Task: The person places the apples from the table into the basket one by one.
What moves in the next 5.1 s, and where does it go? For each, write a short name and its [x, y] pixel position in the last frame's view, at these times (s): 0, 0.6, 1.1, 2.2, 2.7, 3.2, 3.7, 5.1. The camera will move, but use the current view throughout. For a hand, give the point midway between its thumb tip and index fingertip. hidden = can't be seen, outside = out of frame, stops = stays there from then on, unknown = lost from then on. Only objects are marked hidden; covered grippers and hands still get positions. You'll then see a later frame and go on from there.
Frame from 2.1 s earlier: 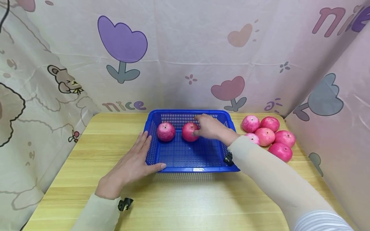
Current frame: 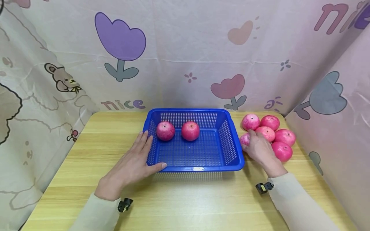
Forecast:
pale pink apple: [247, 142] [249, 138] [242, 119] [212, 129] stops
right hand: [245, 138] [247, 134] [238, 115] [204, 128] stops

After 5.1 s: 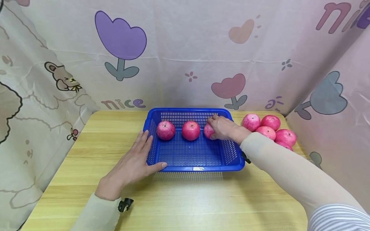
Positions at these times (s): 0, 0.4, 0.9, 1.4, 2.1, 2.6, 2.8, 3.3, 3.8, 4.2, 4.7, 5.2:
deep red apple: [283, 148] [283, 148] [283, 148] [283, 148] [283, 148] [283, 148] [278, 150] [276, 152] [267, 154] [267, 154] [263, 136] [234, 116]
right hand: [205, 130] [205, 128] [210, 119] [225, 115] [255, 126] [276, 140] [277, 144] [275, 149] [265, 152] [265, 151] [262, 135] [229, 114]

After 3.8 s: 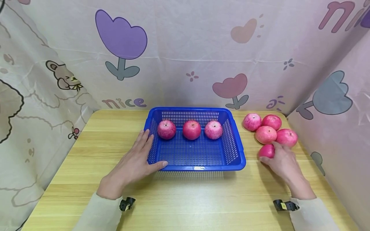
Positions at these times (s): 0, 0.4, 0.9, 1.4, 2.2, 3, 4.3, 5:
deep red apple: [268, 154] [268, 154] [265, 136] [236, 117] [183, 131] [178, 140] [179, 144] [178, 144]
right hand: [266, 152] [266, 151] [263, 135] [230, 114] [175, 130] [170, 143] [174, 145] [174, 144]

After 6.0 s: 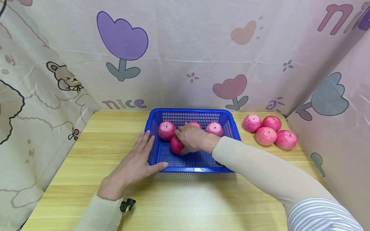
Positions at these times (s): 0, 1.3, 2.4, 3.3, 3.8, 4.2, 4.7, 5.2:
right hand: [175, 146] [184, 127] [238, 116] [261, 133] [263, 135] [263, 135] [260, 135] [259, 135]

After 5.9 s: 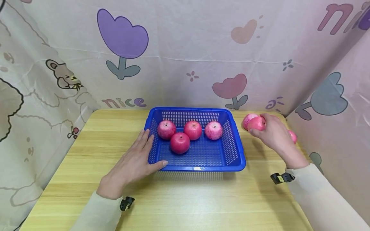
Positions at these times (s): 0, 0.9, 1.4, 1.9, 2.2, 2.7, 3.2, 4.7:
peach-pink apple: [257, 126] [209, 133] [206, 141] [204, 144] stops
right hand: [254, 123] [205, 132] [201, 143] [199, 145] [198, 145] [198, 145] [199, 143] [202, 138]

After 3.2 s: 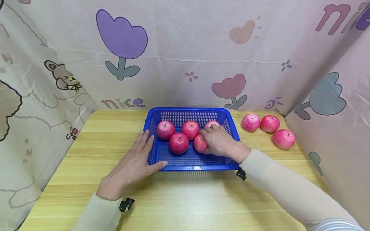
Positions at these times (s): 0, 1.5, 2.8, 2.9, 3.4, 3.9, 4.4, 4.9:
right hand: [199, 143] [202, 138] [250, 112] [249, 113] [247, 119] [249, 124] [248, 124] [248, 116]

